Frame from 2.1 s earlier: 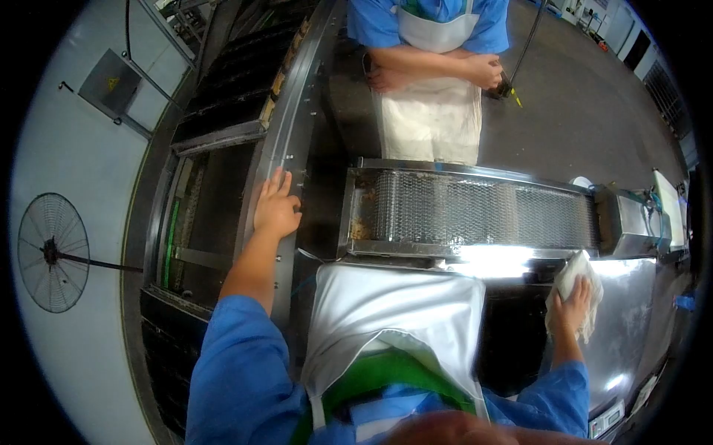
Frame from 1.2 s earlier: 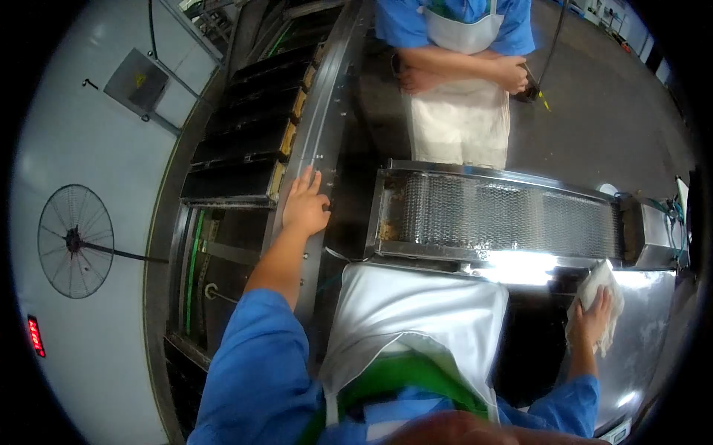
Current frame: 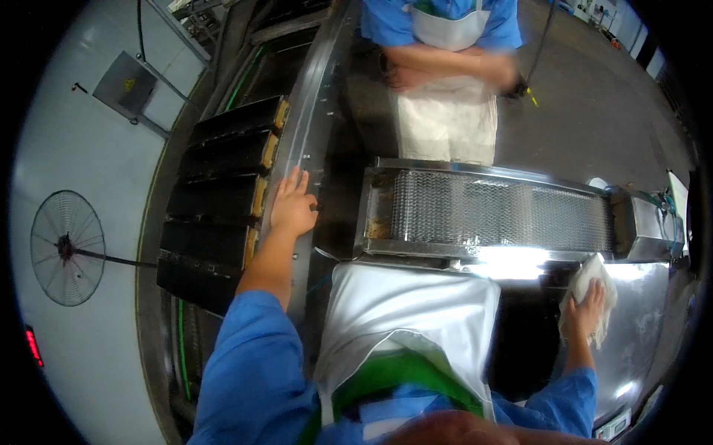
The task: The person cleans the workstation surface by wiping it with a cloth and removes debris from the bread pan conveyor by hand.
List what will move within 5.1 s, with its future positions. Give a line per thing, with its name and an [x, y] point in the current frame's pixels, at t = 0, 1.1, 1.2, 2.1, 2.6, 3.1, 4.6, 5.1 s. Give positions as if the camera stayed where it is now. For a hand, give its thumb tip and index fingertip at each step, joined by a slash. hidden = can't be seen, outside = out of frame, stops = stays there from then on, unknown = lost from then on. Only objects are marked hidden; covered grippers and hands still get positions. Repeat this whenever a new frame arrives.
small scrap of debris: hidden hidden hidden hidden hidden hidden [210, 193] [203, 232]
left hand: [317, 212]/[314, 206] [316, 212]/[314, 207] [315, 213]/[314, 207] [315, 212]/[313, 207] [315, 213]/[314, 207] [315, 214]/[313, 207] [214, 204]/[206, 196] [197, 238]/[198, 234]

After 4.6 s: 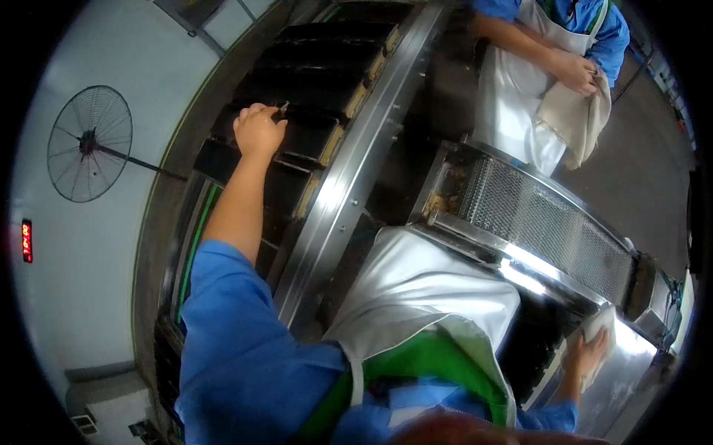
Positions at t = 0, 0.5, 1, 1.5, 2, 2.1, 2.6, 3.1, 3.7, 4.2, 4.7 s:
small scrap of debris: [281, 110] [259, 149] [314, 143] [393, 138] hidden hidden hidden hidden hidden hidden hidden
left hand: [282, 122]/[274, 111] [250, 153]/[252, 149] [303, 151]/[306, 146] [376, 143]/[380, 132] [402, 150]/[412, 126] [396, 154]/[405, 131] [389, 162]/[395, 147] [393, 165]/[391, 154] stops

